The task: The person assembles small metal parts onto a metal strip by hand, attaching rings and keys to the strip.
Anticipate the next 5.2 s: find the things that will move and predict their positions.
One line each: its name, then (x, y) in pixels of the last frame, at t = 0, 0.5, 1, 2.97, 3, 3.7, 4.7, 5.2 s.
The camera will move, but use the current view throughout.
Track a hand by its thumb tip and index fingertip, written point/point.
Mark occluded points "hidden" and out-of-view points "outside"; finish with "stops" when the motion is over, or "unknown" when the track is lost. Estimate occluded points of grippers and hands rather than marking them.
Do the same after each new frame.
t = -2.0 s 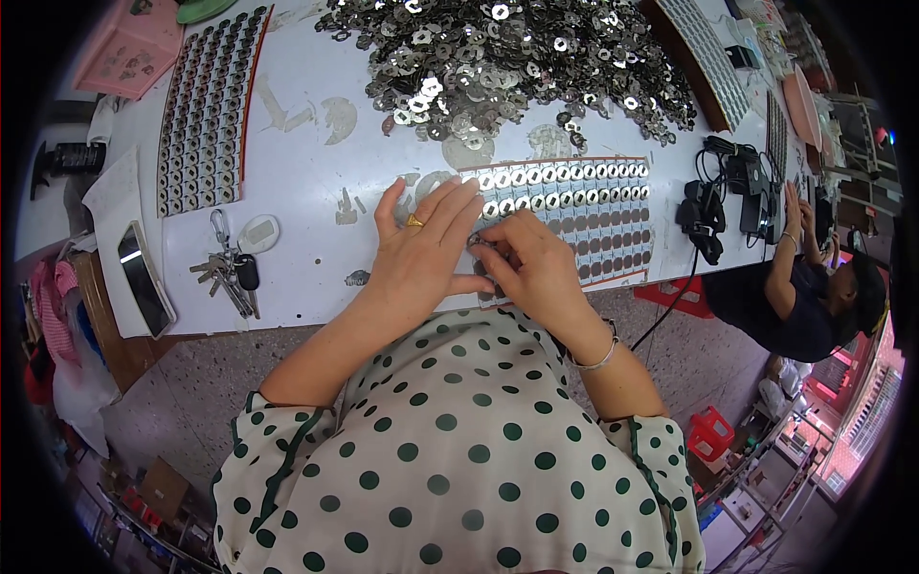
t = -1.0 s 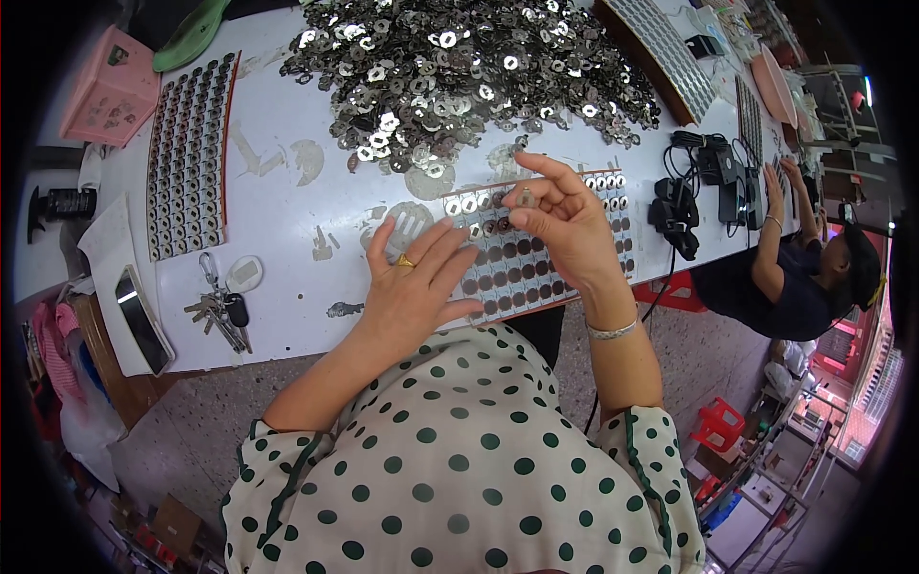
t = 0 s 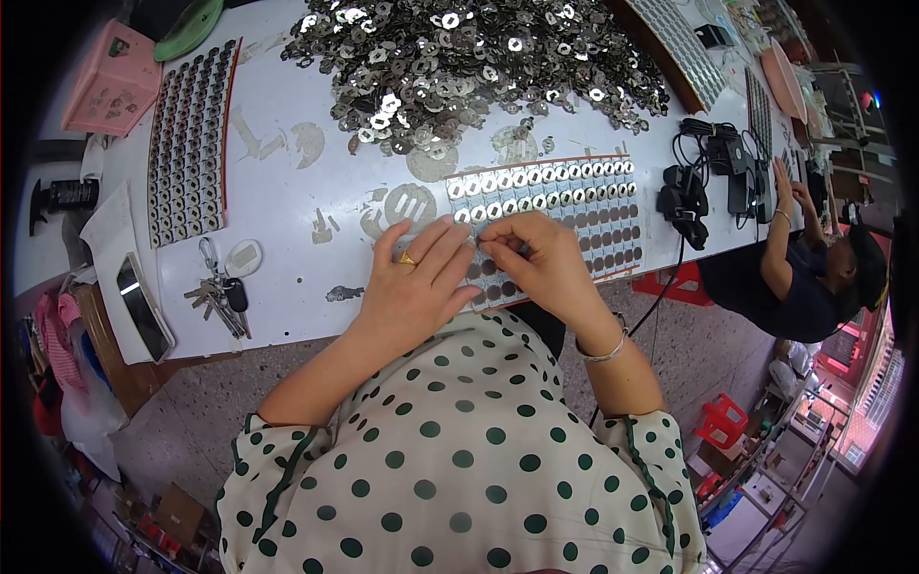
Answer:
small metal ring plate: hidden hidden (514, 121) (499, 239) (500, 239) (499, 244) hidden hidden
small metal ring plate: hidden hidden hidden hidden hidden (548, 131) (509, 236) (509, 239)
left hand: (467, 292)/(466, 254) (469, 294)/(465, 247) (469, 293)/(478, 249) (487, 315)/(485, 271) (488, 314)/(486, 271) (490, 319)/(487, 276) (497, 317)/(482, 281) (498, 318)/(481, 283)
right hand: (488, 251)/(489, 238) (487, 252)/(496, 239) (524, 135)/(518, 115) (503, 247)/(507, 233) (504, 247)/(508, 234) (560, 145)/(554, 129) (518, 246)/(517, 226) (520, 244)/(523, 228)

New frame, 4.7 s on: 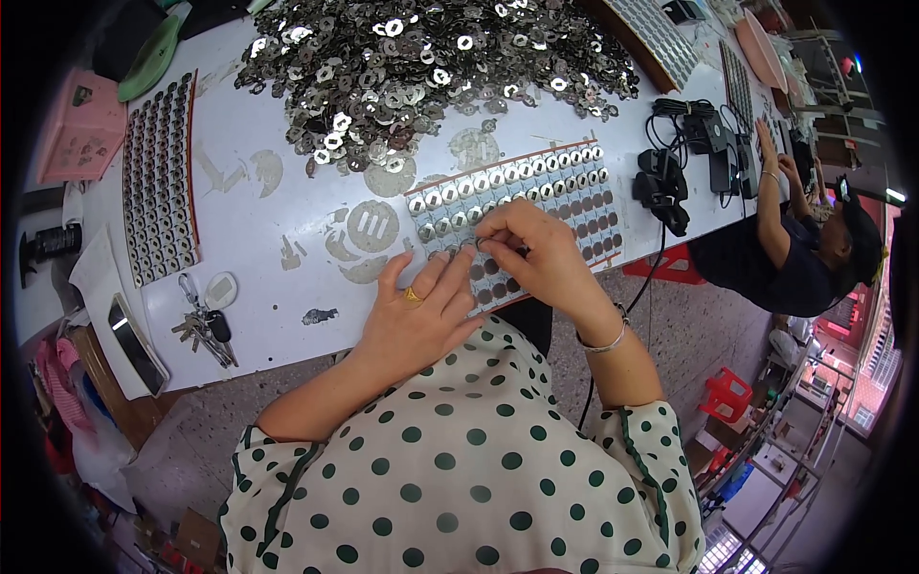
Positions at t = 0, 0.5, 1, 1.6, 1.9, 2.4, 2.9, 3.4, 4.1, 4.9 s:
small metal ring plate: (488, 125) (488, 125) (499, 113) (511, 228) (496, 236) (495, 233) (495, 234) (495, 234) hidden hidden
small metal ring plate: hidden hidden hidden hidden hidden (501, 111) (501, 111) (517, 183) (507, 227) (507, 231)
left hand: (476, 322)/(456, 289) (476, 323)/(455, 290) (477, 317)/(464, 281) (477, 318)/(469, 275) (478, 317)/(467, 276) (482, 317)/(469, 280) (482, 315)/(469, 283) (483, 289)/(478, 248) (496, 314)/(491, 268) (499, 311)/(496, 266)
right hand: (489, 249)/(484, 230) (490, 248)/(491, 231) (503, 133)/(502, 116) (514, 226)/(508, 213) (501, 244)/(498, 233) (499, 243)/(506, 230) (513, 118)/(516, 98) (520, 183)/(515, 157) (518, 227)/(512, 218) (508, 169)/(509, 156)

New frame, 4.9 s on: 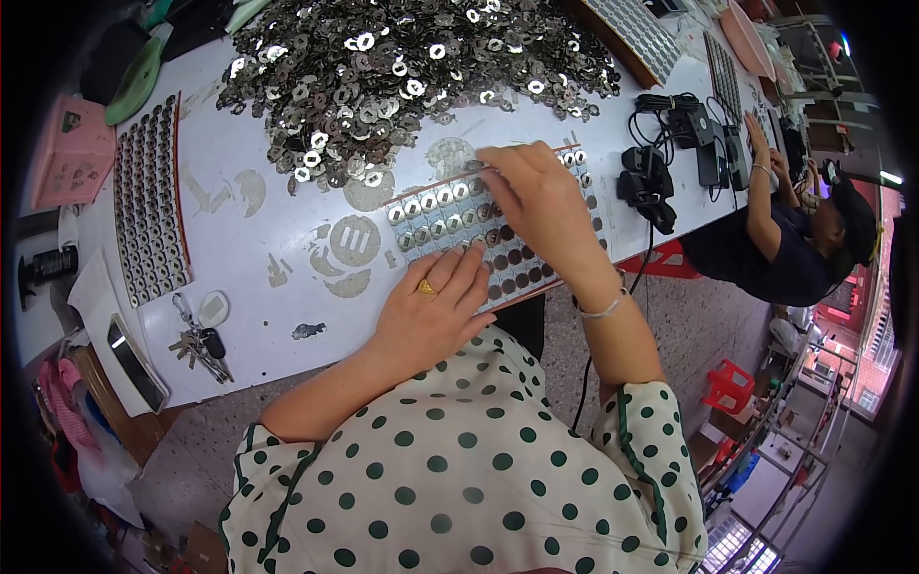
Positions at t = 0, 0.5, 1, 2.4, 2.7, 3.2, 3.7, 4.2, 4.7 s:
metal strip with rows of round slots: (497, 238) (488, 244) (488, 240) (483, 244) (482, 240) (481, 242) (481, 243) (478, 243) (486, 236)
small metal ring plate: hidden (493, 186) (493, 237) (489, 241) hidden hidden hidden hidden hidden
small metal ring plate: hidden hidden hidden (521, 181) (505, 235) stops
left hand: (487, 318)/(481, 273) (481, 322)/(474, 278) (481, 319)/(471, 283) (476, 325)/(466, 289) (484, 322)/(473, 287) (483, 316)/(483, 278) (485, 316)/(484, 279) (488, 313)/(482, 288) (492, 306)/(492, 279)
right hand: (488, 177)/(489, 164) (503, 185)/(499, 173) (500, 244)/(501, 235) (525, 190)/(522, 157) (513, 239)/(511, 231) (509, 245)/(506, 234) (506, 244)/(515, 229) (530, 182)/(528, 162) (503, 121)/(500, 101)

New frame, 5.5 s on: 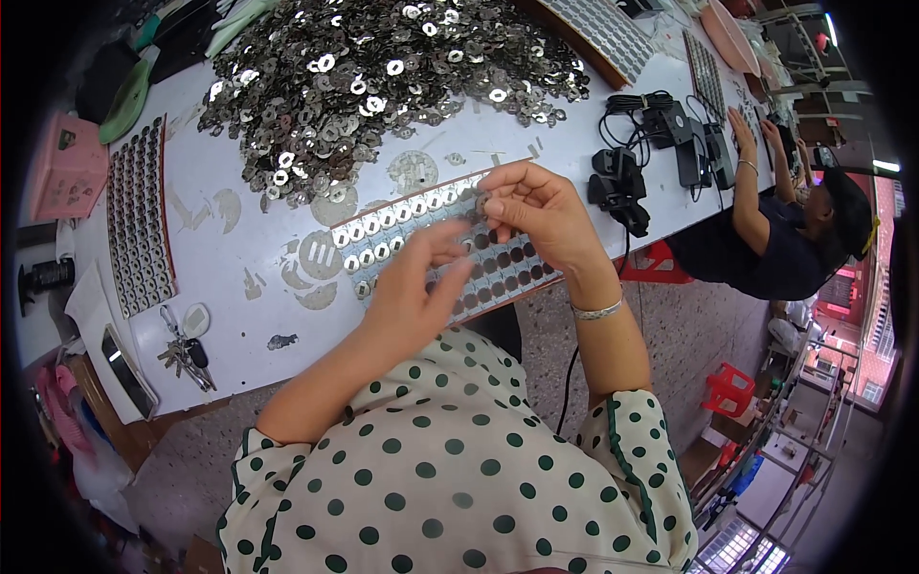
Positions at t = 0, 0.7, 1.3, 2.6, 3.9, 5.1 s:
small metal ring plate: (484, 205) (447, 223) (505, 210) (480, 242) hidden hidden
left hand: (465, 265)/(460, 233) (434, 217)/(449, 224) (444, 232)/(455, 215) (479, 321)/(473, 279) (476, 306)/(483, 272) (486, 322)/(485, 280)
right hand: (492, 202)/(483, 183) (461, 231)/(454, 212) (508, 212)/(512, 192) (472, 183)/(466, 165) (512, 235)/(505, 219) (510, 224)/(510, 213)

